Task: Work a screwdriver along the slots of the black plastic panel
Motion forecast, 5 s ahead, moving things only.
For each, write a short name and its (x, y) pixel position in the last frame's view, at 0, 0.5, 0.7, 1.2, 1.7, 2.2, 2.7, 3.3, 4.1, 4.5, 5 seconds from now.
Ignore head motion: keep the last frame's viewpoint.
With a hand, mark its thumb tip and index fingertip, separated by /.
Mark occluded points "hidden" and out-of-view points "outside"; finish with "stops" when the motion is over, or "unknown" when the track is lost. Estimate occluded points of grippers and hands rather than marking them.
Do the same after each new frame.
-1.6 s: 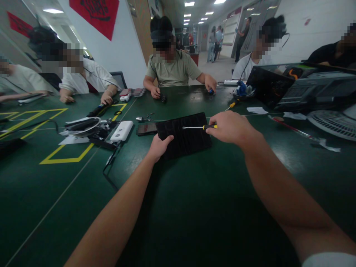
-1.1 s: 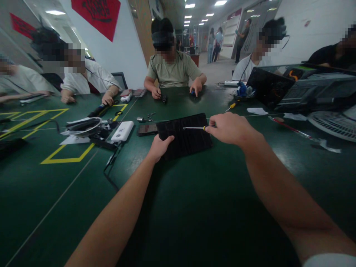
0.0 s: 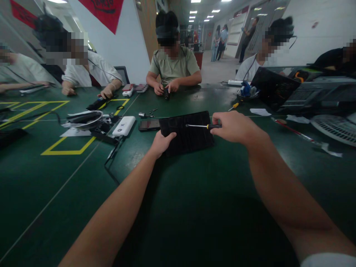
right hand: (214, 130)/(215, 128) (212, 129)/(214, 128) (210, 128)/(214, 128) (209, 124)/(215, 130) (210, 129)/(214, 128) (211, 129)/(214, 130) (209, 127)/(214, 129) (211, 128)/(214, 129) (208, 126)/(215, 131) (212, 130)/(214, 128) (212, 129)/(213, 128)

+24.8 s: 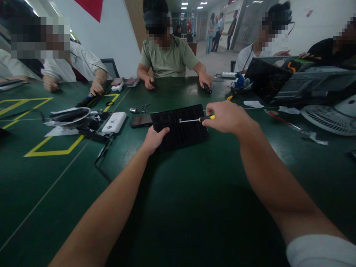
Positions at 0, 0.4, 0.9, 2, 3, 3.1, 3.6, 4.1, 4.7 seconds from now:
right hand: (205, 122)/(208, 118) (206, 120)/(209, 116) (211, 118)/(210, 113) (208, 118)/(206, 114) (205, 121)/(208, 118) (204, 120)/(208, 118) (202, 116)/(208, 121) (205, 124)/(208, 119) (205, 120)/(210, 118)

